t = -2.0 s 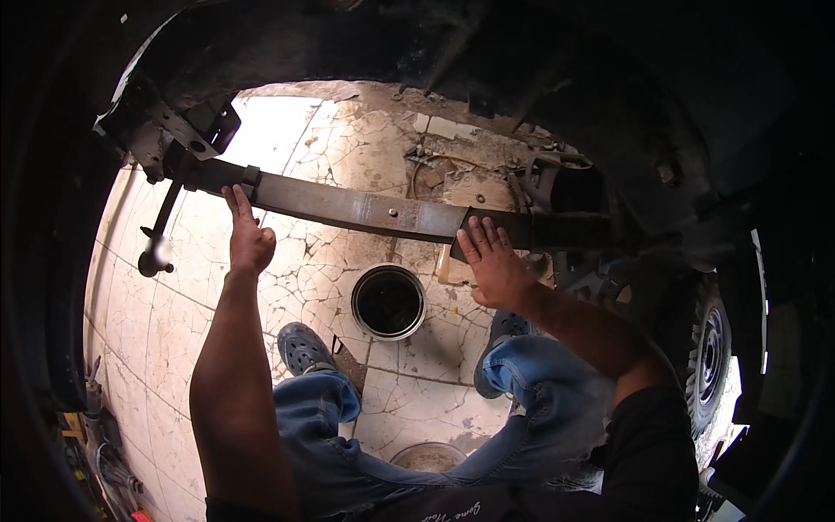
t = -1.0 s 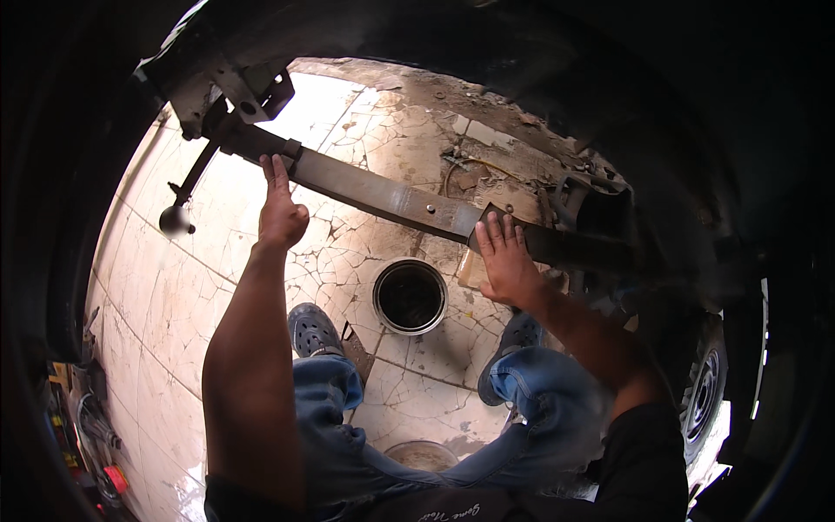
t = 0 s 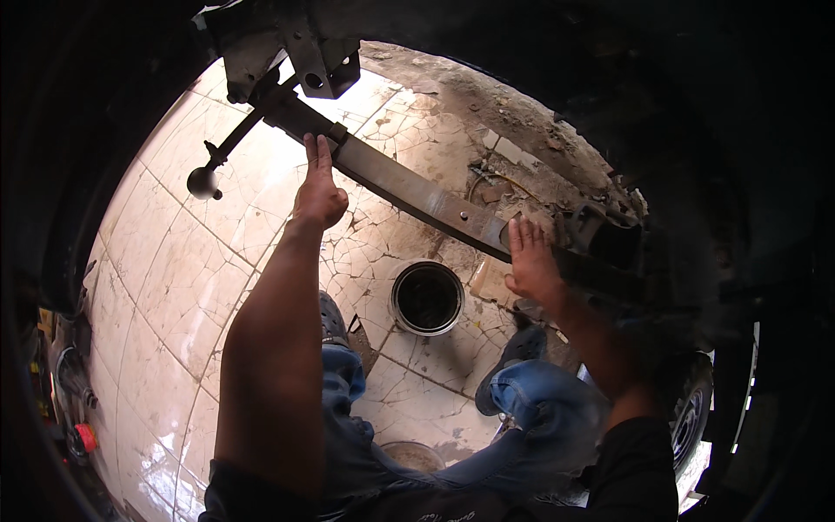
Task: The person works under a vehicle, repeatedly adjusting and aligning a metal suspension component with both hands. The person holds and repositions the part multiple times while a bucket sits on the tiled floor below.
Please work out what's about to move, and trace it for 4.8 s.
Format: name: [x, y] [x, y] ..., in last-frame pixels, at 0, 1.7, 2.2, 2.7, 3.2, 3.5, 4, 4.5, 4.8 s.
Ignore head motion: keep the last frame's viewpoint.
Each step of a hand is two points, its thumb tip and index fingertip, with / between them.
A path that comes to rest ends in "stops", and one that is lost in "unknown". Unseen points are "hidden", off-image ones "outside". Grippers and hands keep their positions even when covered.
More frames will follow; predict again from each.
dark sandpaper sheet: [519, 236] [548, 253] [547, 253] [545, 248] [552, 245] [554, 252] [549, 256] stops
left hand: [332, 194]/[317, 135] [331, 193]/[316, 136] [331, 189]/[316, 131] [319, 186]/[306, 132] [317, 184]/[304, 131] [317, 185]/[307, 131] [322, 181]/[308, 129] [328, 185]/[311, 129] [328, 189]/[315, 131]
right hand: [508, 275]/[511, 222] [540, 287]/[549, 240] [545, 288]/[549, 246] [506, 291]/[532, 241] [513, 279]/[540, 238] [518, 284]/[544, 243] stops

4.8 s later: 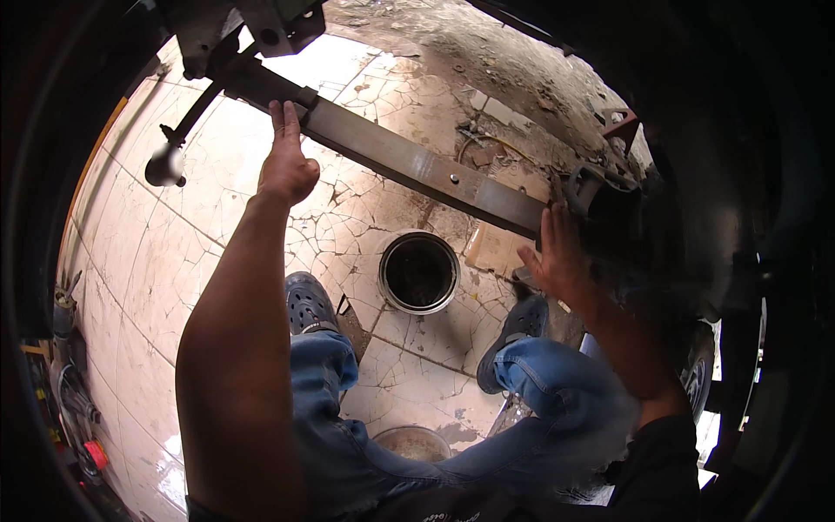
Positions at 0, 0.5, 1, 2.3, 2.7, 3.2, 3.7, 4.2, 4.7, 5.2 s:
dark sandpaper sheet: [551, 223] [551, 222] [551, 212] [547, 213] [542, 213] [535, 224] [555, 217] [531, 226] [542, 212] [510, 220]
right hand: [523, 250]/[551, 208] [522, 265]/[552, 205] [525, 254]/[551, 192] [526, 250]/[542, 194] [522, 249]/[539, 196] [523, 259]/[535, 206] [537, 252]/[547, 201] [527, 256]/[533, 208] [529, 244]/[531, 198] [501, 254]/[507, 205]

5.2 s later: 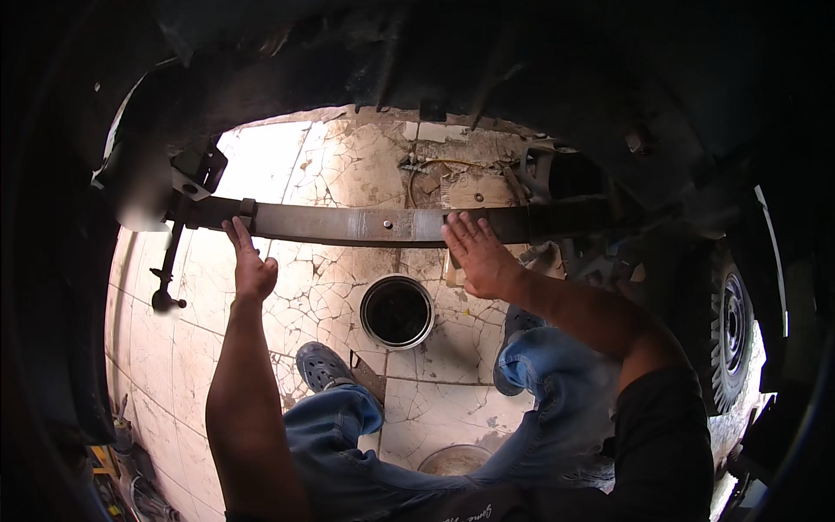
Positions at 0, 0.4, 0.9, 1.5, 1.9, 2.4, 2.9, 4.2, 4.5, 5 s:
dark sandpaper sheet: [459, 236] [467, 233] [489, 218] [538, 228] [534, 220] [532, 220] [537, 214] [535, 204] [540, 217] [539, 220]
right hand: [465, 269]/[450, 224] [475, 262]/[463, 219] [486, 246]/[475, 211] [548, 252]/[534, 210] [543, 253]/[528, 209] [538, 260]/[529, 204] [516, 241]/[532, 197] [517, 225]/[532, 185] [526, 242]/[533, 200] [520, 249]/[532, 202]

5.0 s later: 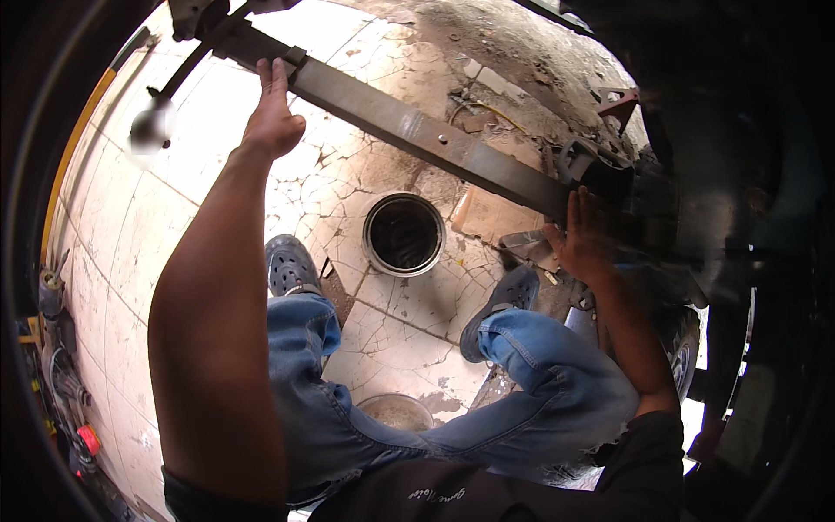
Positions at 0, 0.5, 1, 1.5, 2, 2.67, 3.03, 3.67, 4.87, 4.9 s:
right hand: [548, 226]/[577, 191] [545, 230]/[576, 193] [543, 240]/[577, 198] [551, 260]/[577, 198] [559, 253]/[578, 194] [567, 250]/[583, 193] [567, 249]/[579, 192] [570, 246]/[585, 200] stops

